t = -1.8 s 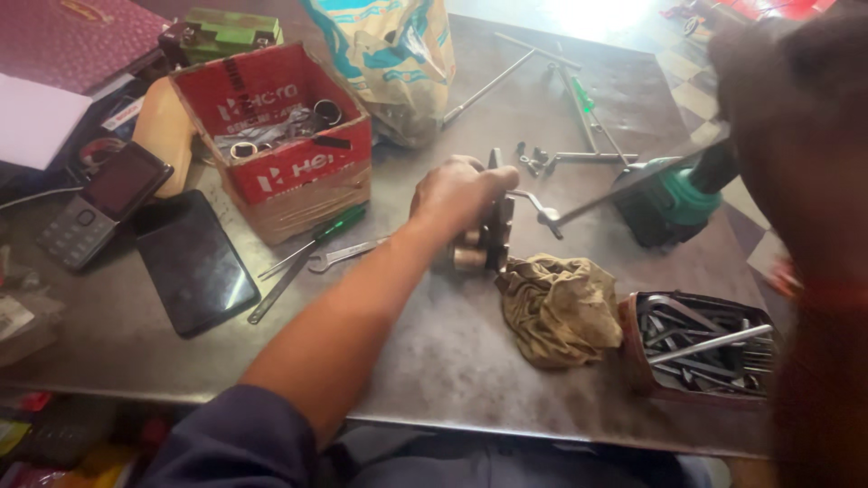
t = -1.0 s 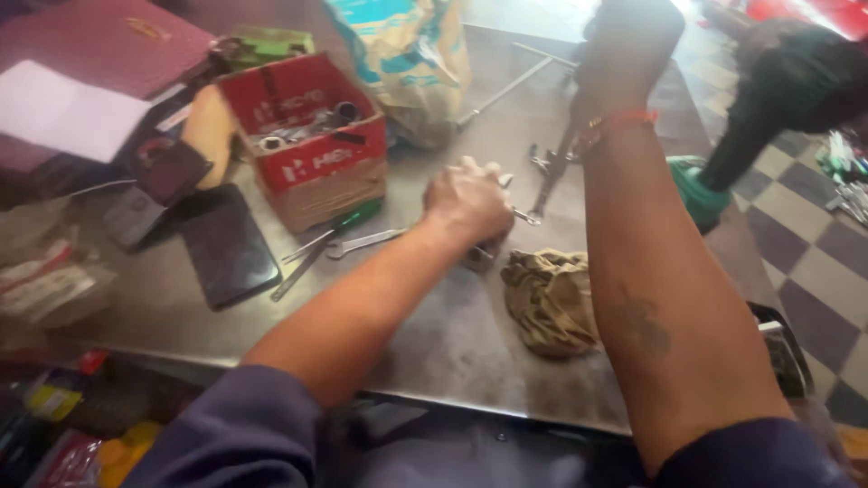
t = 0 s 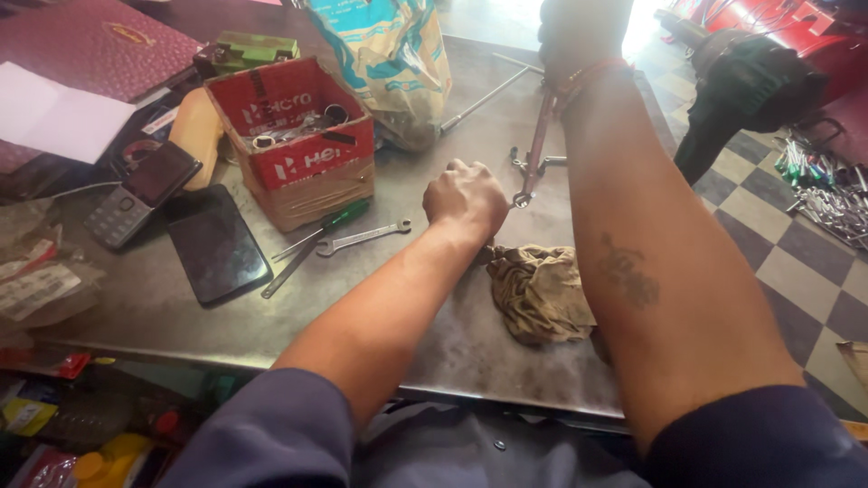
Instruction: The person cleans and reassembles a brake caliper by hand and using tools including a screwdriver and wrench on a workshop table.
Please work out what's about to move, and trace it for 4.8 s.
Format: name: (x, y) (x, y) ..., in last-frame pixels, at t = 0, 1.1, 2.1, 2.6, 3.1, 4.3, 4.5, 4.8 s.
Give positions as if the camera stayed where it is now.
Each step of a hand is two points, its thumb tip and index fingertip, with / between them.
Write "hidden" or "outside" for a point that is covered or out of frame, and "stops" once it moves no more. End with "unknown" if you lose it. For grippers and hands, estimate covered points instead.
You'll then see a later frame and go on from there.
brass brake caliper with black bracket: (484, 247) hidden (475, 214) stops
long silver ring spanner: (540, 136) hidden (538, 233) (562, 232) (577, 279) (568, 269) stops
L-shaped hex key: (519, 202) hidden (497, 173) (534, 174) hidden hidden hidden hidden
left hand: (485, 189)/(473, 180) (425, 136)/(421, 131) (481, 178)/(459, 170) (474, 176)/(458, 172) (466, 183)/(454, 175) (463, 205)/(448, 174) stops
right hand: outside (415, 83)/(427, 146) (572, 286)/(576, 263) (583, 293)/(583, 267) (535, 209)/(559, 207) (548, 215)/(558, 217) (543, 213)/(547, 209) (561, 209)/(577, 206)

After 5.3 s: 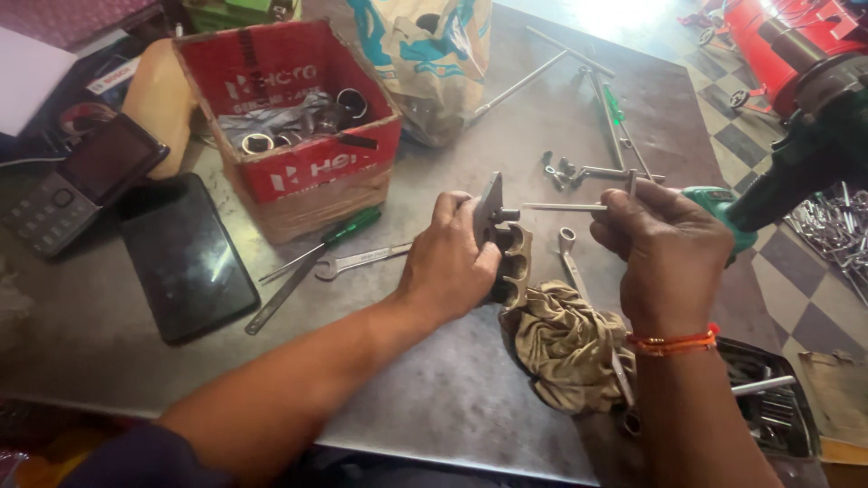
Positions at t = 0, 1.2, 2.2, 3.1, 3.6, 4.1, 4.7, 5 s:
brass brake caliper with black bracket: (502, 252) (501, 254) (511, 297) (522, 292) (525, 300) (512, 302) (562, 315) (543, 329)
L-shaped hex key: (583, 207) (573, 223) (634, 283) (598, 285) (559, 294) (548, 280) stops
left hand: (491, 243)/(478, 199) (490, 249)/(478, 201) (505, 273)/(525, 252) (532, 308)/(513, 265) (542, 320)/(516, 240) (505, 342)/(480, 268) (554, 392)/(553, 247) (548, 372)/(556, 286)
right hand: (619, 192)/(626, 182) (597, 216)/(601, 200) (672, 282)/(666, 278) (620, 291)/(628, 285) (570, 325)/(576, 308) (566, 343)/(561, 295) (577, 338)/(601, 257) (551, 365)/(597, 277)

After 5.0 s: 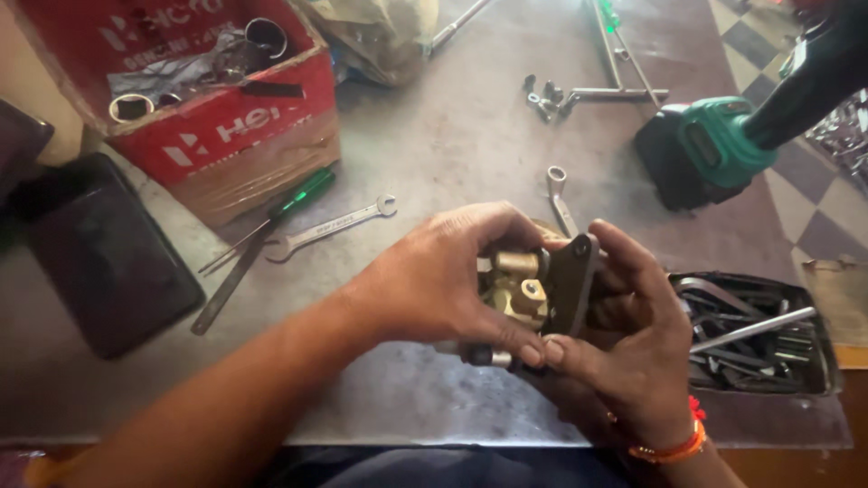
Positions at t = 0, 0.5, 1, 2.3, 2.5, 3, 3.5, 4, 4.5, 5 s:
brass brake caliper with black bracket: (532, 298) (521, 294) (523, 291) hidden hidden (538, 296) (538, 289) (539, 291) (543, 288) (552, 285)
green-handled screwdriver: (274, 217) (274, 217) (274, 217) (296, 195) (273, 190) (822, 235) (658, 411) (624, 351) (626, 331) (633, 306)
left hand: (537, 357)/(545, 243) (537, 342)/(539, 247) (543, 332)/(530, 257) (554, 299)/(544, 258) (561, 294)/(551, 248) (575, 324)/(529, 238) (573, 320)/(518, 235) (577, 331)/(523, 242) (569, 320)/(522, 236) (565, 306)/(529, 232)
right hand: (544, 340)/(599, 225) (540, 349)/(597, 218) (550, 335)/(602, 206) (366, 189)/(356, 189) (354, 199)/(330, 213) (692, 379)/(654, 322) (661, 471)/(696, 406) (632, 416)/(708, 389) (652, 378)/(708, 358) (692, 353)/(704, 342)

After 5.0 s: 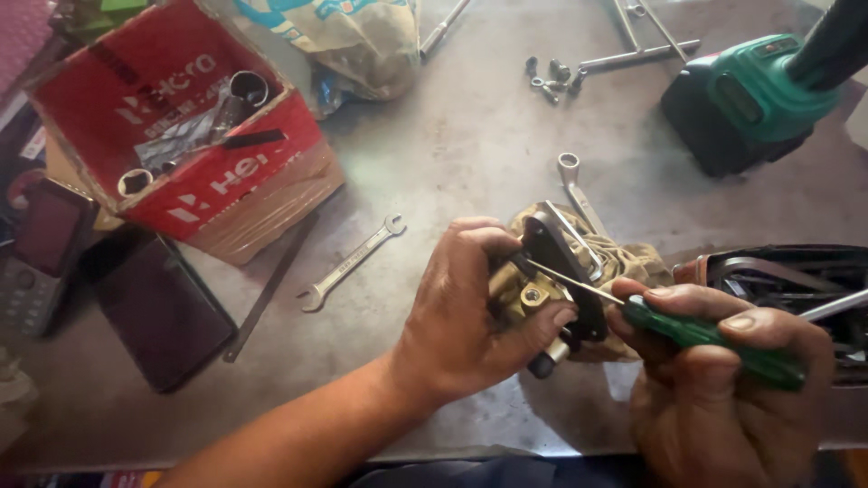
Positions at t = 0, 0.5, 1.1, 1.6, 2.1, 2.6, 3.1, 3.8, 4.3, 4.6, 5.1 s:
green-handled screwdriver: (635, 309) (664, 358) (640, 370) (637, 380) (642, 363) (652, 348) (635, 364) (620, 368) (617, 377) (619, 371) (609, 355)
left hand: (565, 313)/(511, 240) (555, 334)/(498, 259) (557, 336)/(534, 255) (557, 338)/(526, 262) (559, 341)/(528, 255) (560, 338)/(529, 255) (557, 340)/(536, 260) (566, 331)/(538, 254) (563, 329)/(544, 258) (570, 325)/(531, 263) (563, 335)/(535, 260)
right hand: (714, 358)/(729, 344) (721, 353)/(693, 326) (692, 389)/(680, 344) (743, 418)/(692, 380) (770, 429)/(666, 353) (751, 366)/(738, 321) (701, 396)/(682, 350) (644, 415)/(718, 417) (641, 428)/(715, 417) (628, 412)/(713, 411) (641, 404)/(697, 392)

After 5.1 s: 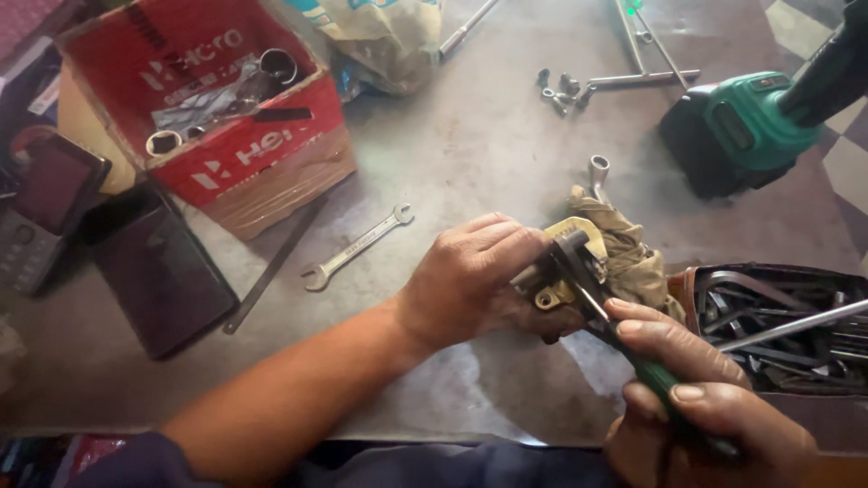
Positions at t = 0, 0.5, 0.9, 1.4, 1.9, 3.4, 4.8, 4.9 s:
brass brake caliper with black bracket: (559, 274) (556, 274) (557, 272) (557, 274) (549, 275) (482, 232) stops
L-shaped hex key: hidden hidden hidden hidden hidden (658, 199) (576, 211) (572, 209)
green-handled screwdriver: (621, 336) (628, 354) (620, 344) (618, 339) (698, 377) (494, 335) stops
left hand: (571, 322)/(551, 250) (570, 324)/(547, 254) (572, 324)/(549, 250) (564, 326)/(545, 251) (552, 315)/(530, 249) (488, 216)/(497, 159) (489, 226)/(503, 166) (491, 226)/(502, 166)
right hand: (645, 384)/(699, 372) (670, 405)/(710, 375) (634, 410)/(690, 386) (637, 373)/(710, 373) (669, 416)/(706, 375) (721, 246)/(702, 211) (570, 166)/(545, 189) (575, 167)/(544, 188)

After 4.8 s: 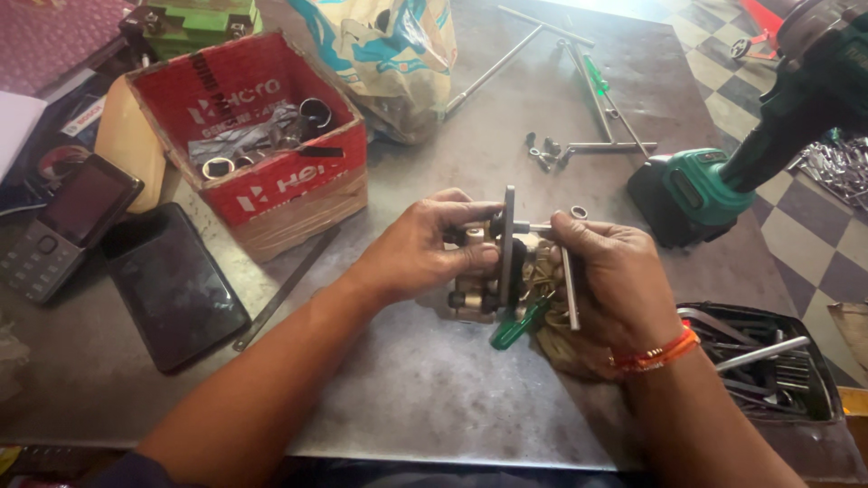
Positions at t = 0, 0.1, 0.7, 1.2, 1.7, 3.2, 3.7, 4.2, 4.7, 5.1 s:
brass brake caliper with black bracket: (488, 267) (487, 266) (495, 274) (499, 266) (497, 273) (505, 294) (487, 277) (475, 262) stops
L-shaped hex key: (563, 251) (559, 250) (568, 249) (569, 241) (559, 246) (539, 234) (528, 233) (517, 222) (497, 225) (525, 226)
left hand: (495, 259)/(504, 212) (497, 259)/(504, 212) (501, 264)/(502, 208) (503, 251)/(504, 215) (504, 246)/(506, 232) (495, 258)/(528, 240) (479, 227)/(507, 241) (461, 193)/(482, 218) (464, 189)/(471, 223) (466, 199)/(472, 213)
right hand: (560, 214)/(539, 232) (563, 215)/(538, 231) (573, 214)/(540, 228) (568, 217)/(547, 239) (553, 235)/(537, 253) (552, 232)/(517, 252) (533, 235)/(535, 250) (528, 216)/(515, 240) (529, 216)/(503, 219) (560, 330)/(580, 279)

